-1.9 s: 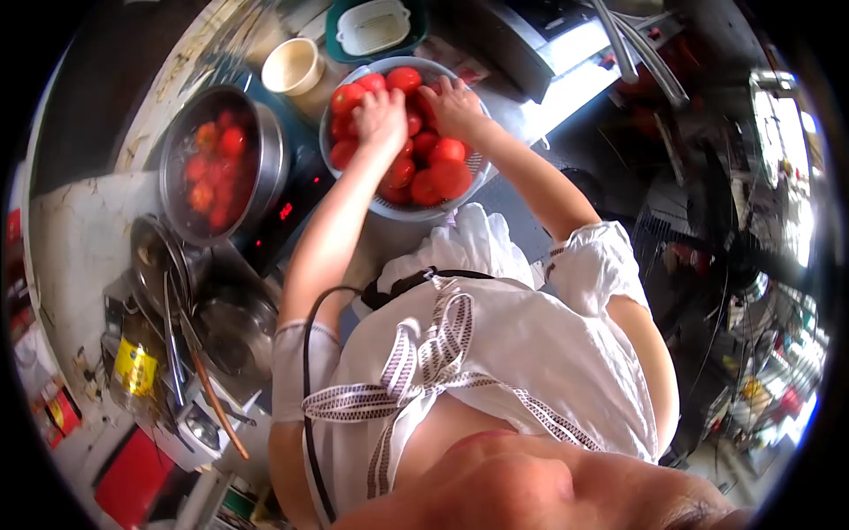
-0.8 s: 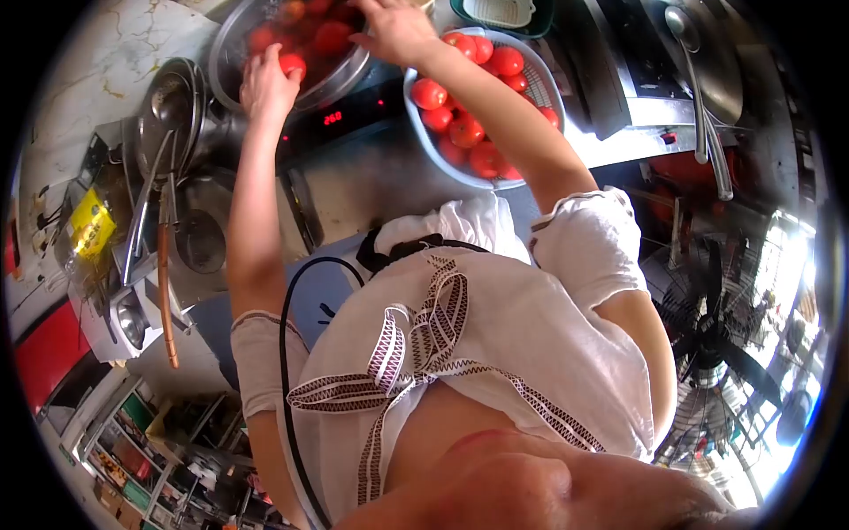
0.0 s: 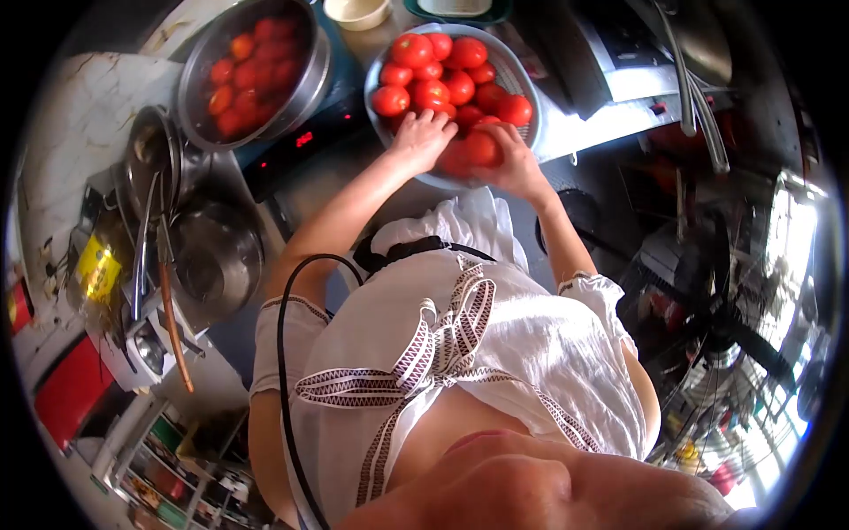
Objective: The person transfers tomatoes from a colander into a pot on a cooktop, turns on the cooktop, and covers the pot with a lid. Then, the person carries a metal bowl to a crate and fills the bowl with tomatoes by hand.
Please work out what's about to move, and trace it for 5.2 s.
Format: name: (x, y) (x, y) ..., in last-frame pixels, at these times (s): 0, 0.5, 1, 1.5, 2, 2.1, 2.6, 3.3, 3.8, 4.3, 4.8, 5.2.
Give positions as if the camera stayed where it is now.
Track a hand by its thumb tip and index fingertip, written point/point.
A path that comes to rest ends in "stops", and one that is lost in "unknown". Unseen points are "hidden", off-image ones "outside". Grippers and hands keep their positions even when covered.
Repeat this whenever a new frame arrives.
red tomato: (435, 117) (268, 92) (224, 119) hidden hidden hidden hidden hidden hidden hidden hidden hidden
red tomato: (483, 147) (338, 47) (280, 85) (280, 85) (280, 85) (280, 85) (280, 85) hidden hidden hidden hidden hidden
red tomato: hidden hidden (433, 96) (433, 96) (436, 97) (438, 97) (444, 91) (283, 53) (225, 104) hidden hidden hidden
red tomato: hidden hidden hidden hidden hidden hidden hidden (488, 98) (484, 66) (256, 47) (285, 51) (285, 51)
red tomato: hidden hidden (411, 51) (411, 51) (411, 51) (411, 51) (411, 51) (411, 51) (411, 51) (413, 52) (414, 52) (374, 31)
left hand: (430, 149)/(450, 125) (282, 93)/(258, 76) (223, 117)/(203, 103) (424, 118)/(437, 78) (428, 112)/(450, 79) (426, 112)/(452, 84) (440, 107)/(452, 81) (285, 61)/(280, 34) (210, 162)/(186, 148) (267, 240)/(247, 230) (365, 188)/(355, 169) (363, 207)/(353, 191)
right hand: (478, 168)/(482, 126) (324, 69)/(341, 19) (429, 41)/(439, 10) (479, 147)/(484, 105) (483, 149)/(484, 109) (482, 144)/(486, 107) (477, 127)/(487, 95) (484, 149)/(476, 111) (482, 59)/(459, 54) (243, 58)/(232, 30) (412, 78)/(402, 38) (357, 50)/(368, 13)

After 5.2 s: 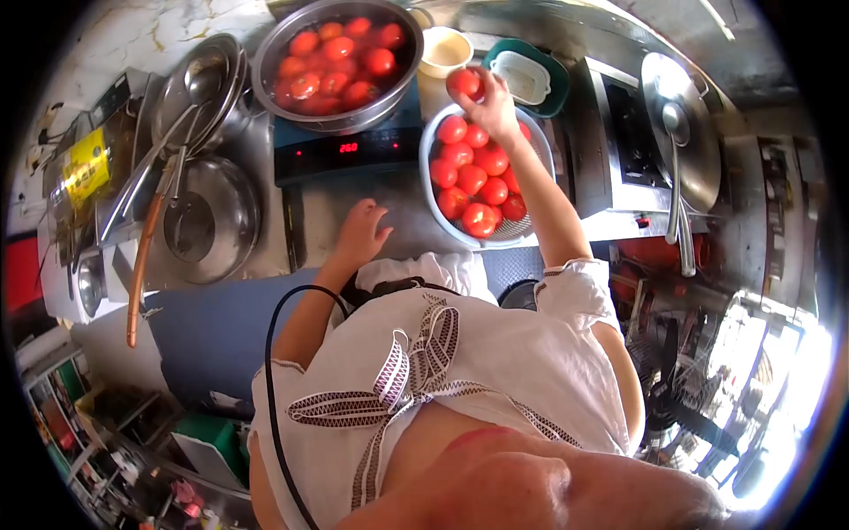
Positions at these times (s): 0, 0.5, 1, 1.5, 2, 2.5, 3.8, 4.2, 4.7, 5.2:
red tomato: (464, 85) (335, 66) (335, 66) (335, 66) (335, 66) hidden hidden hidden hidden hidden
red tomato: (443, 174) (443, 174) (456, 156) (412, 116) (296, 79) (283, 91) stops
red tomato: hidden (489, 119) (511, 133) (500, 101) (361, 62) (361, 62) hidden hidden hidden hidden
red tomato: (452, 130) (452, 130) (452, 130) (452, 130) (452, 130) (450, 125) (365, 60) (361, 60) (361, 60) hidden
red tomato: hidden hidden hidden hidden hidden hidden (459, 157) (459, 153) (460, 138) (316, 82)
red tomato: hidden hidden hidden hidden hidden hidden hidden (487, 157) (488, 155) (506, 142)
left hand: (388, 230)/(384, 212) (379, 235)/(375, 215) (451, 179)/(453, 173) (421, 129)/(421, 101) (318, 70)/(307, 44) (458, 137)/(468, 126) (399, 102)/(401, 80) (464, 165)/(473, 154) (451, 160)/(474, 128) (310, 76)/(302, 50)
right hand: (451, 94)/(471, 69) (461, 71)/(470, 54) (516, 147)/(513, 122) (491, 115)/(510, 89) (468, 74)/(476, 60) (481, 120)/(510, 105) (492, 171)/(495, 144) (490, 168)/(490, 147) (492, 173)/(492, 145) (500, 158)/(514, 131)

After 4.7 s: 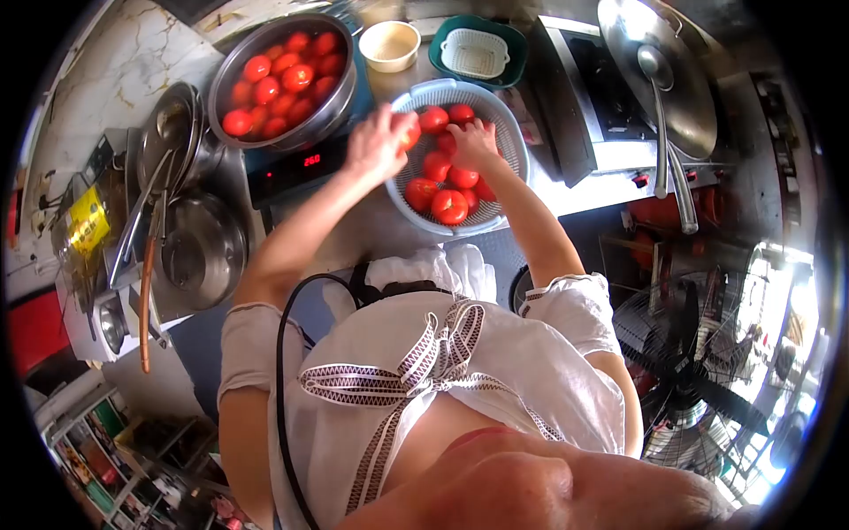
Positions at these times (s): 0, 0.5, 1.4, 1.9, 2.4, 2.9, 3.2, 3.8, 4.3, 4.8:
red tomato: (405, 129) (262, 108) stops
red tomato: (458, 139) (469, 122) (297, 44) stops
red tomato: hidden (428, 121) (428, 121) (419, 124) (422, 47) (287, 62) (287, 91) stops
red tomato: hidden (437, 165) (437, 165) (443, 161) (435, 146) (235, 83) (233, 96) (231, 99) (231, 99) hidden
red tomato: (450, 207) (450, 207) (450, 207) (450, 207) (450, 207) (450, 207) (450, 207) (457, 203) (443, 206) (259, 55)
pair of red tomatoes: hidden hidden hidden hidden hidden hidden hidden (467, 126) (475, 138) (414, 86)
left hand: (399, 152)/(413, 115) (254, 105)/(241, 83) (351, 215)/(348, 199) (444, 174)/(452, 156) (434, 157)/(440, 139) (241, 90)/(223, 77) (234, 92)/(220, 76) (462, 222)/(468, 194) (442, 224)/(460, 204) (262, 56)/(252, 32)
right hand: (458, 157)/(452, 128) (458, 139)/(466, 108) (448, 133)/(462, 107) (413, 142)/(423, 106) (412, 48)/(431, 31) (282, 85)/(280, 42) (352, 64)/(357, 34) (453, 144)/(469, 114) (466, 131)/(474, 111) (405, 74)/(399, 70)

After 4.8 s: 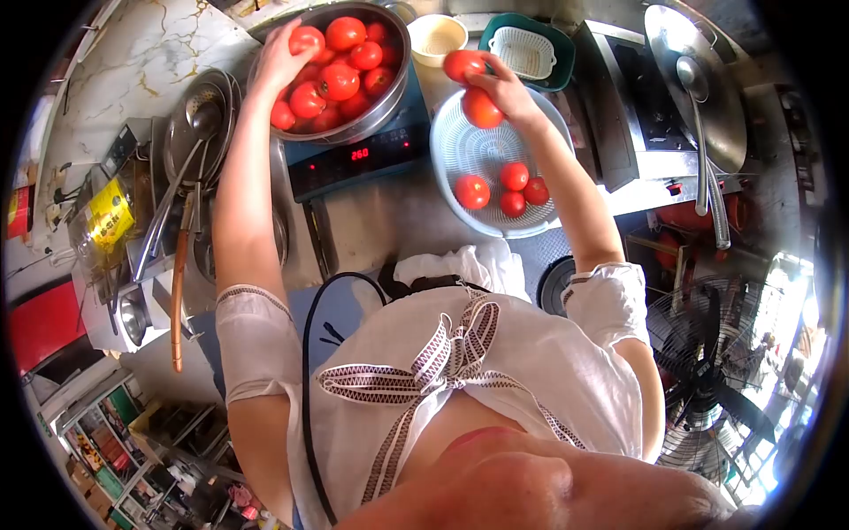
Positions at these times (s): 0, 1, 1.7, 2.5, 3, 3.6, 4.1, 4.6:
pair of red tomatoes: (474, 86) (362, 58) (373, 73) (373, 73) hidden hidden hidden hidden
red tomato: (472, 192) (472, 192) (470, 190) (316, 111) (324, 114) stops
red tomato: (513, 176) (513, 176) (510, 170) (375, 31) (375, 31) hidden hidden hidden
red tomato: (512, 203) (512, 203) (512, 203) (512, 203) (512, 203) (512, 203) (512, 203) (504, 179)
left hand: (311, 44)/(298, 18) (368, 184)/(365, 163) (474, 205)/(486, 192) (313, 110)/(298, 84) (317, 123)/(312, 99) (330, 96)/(334, 71) (333, 94)/(330, 72) (461, 189)/(471, 169)
right hand: (472, 75)/(464, 70) (369, 56)/(377, 51) (507, 184)/(514, 156) (411, 46)/(417, 20) (377, 76)/(367, 60) (372, 59)/(371, 58) (519, 211)/(516, 174) (503, 197)/(501, 166)

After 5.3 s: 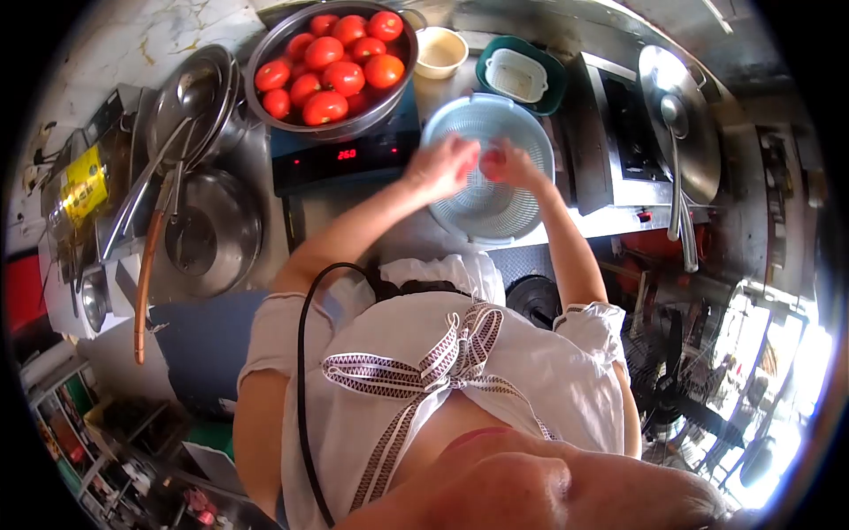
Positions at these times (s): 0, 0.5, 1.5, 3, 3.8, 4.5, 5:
light blue plastic colander: (487, 170) (487, 170) (487, 170) (479, 170) (472, 170) (509, 206) (533, 317)
domed steel pot lid: (204, 232) (204, 232) (201, 234) (298, 110) (327, 57) (333, 59) (347, 65)
red tomato: (463, 162) (289, 48) hidden hidden hidden hidden hidden
red tomato: (495, 164) (323, 33) (269, 55) hidden hidden hidden hidden
left hand: (461, 175)/(474, 151) (299, 59)/(291, 32) (184, 245)/(165, 246) (244, 72)/(243, 64) (319, 6)/(306, 11) (347, 7)/outside (412, 214)/(412, 199)
right hand: (485, 166)/(492, 141) (336, 39)/(343, 13) (291, 41)/(294, 31) (554, 187)/(556, 181) (539, 201)/(566, 188) (550, 279)/(542, 276) (513, 374)/(507, 375)

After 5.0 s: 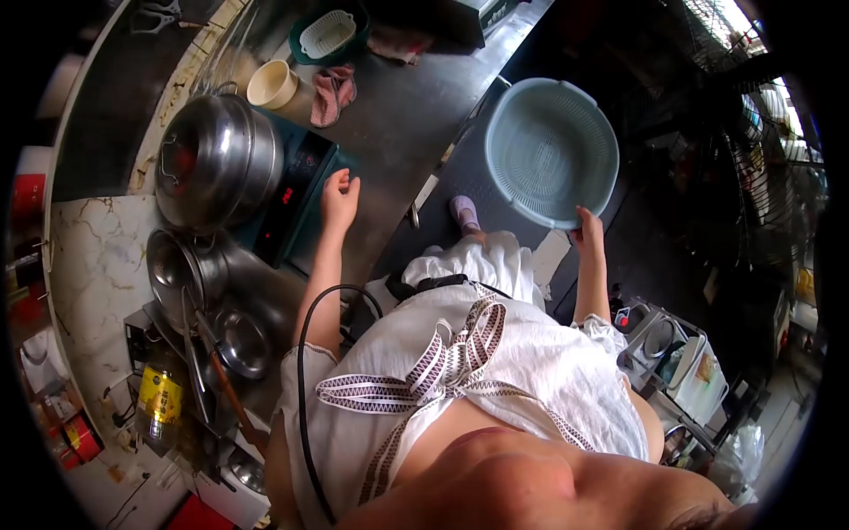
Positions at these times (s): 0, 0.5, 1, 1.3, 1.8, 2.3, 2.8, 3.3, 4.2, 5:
light blue plastic colander: (552, 152) (547, 161) (565, 182) (577, 252) (647, 316) (704, 334) (725, 318) (728, 338) (727, 379) (743, 401)
nested green and white baskets: (329, 33) (329, 33) (361, 44) (486, 172) (574, 266) (680, 291) (723, 224) (764, 275) (784, 339) (791, 337)
left hand: (354, 177)/(344, 169) (335, 53)/(347, 64) (351, 81)/(352, 84) (435, 197)/(437, 195) (542, 248)/(539, 250) (661, 278)/(658, 281) (709, 221)/(708, 221) (759, 260)/(758, 261) (784, 323)/(783, 324) (789, 332)/(788, 332)
right hand: (578, 206)/(576, 212) (578, 201)/(572, 203) (581, 226)/(578, 230) (576, 302)/(572, 303) (627, 364)/(624, 360) (691, 372)/(690, 370) (722, 346)/(721, 344) (729, 354)/(726, 352) (733, 378)/(729, 379) (745, 409)/(742, 408)

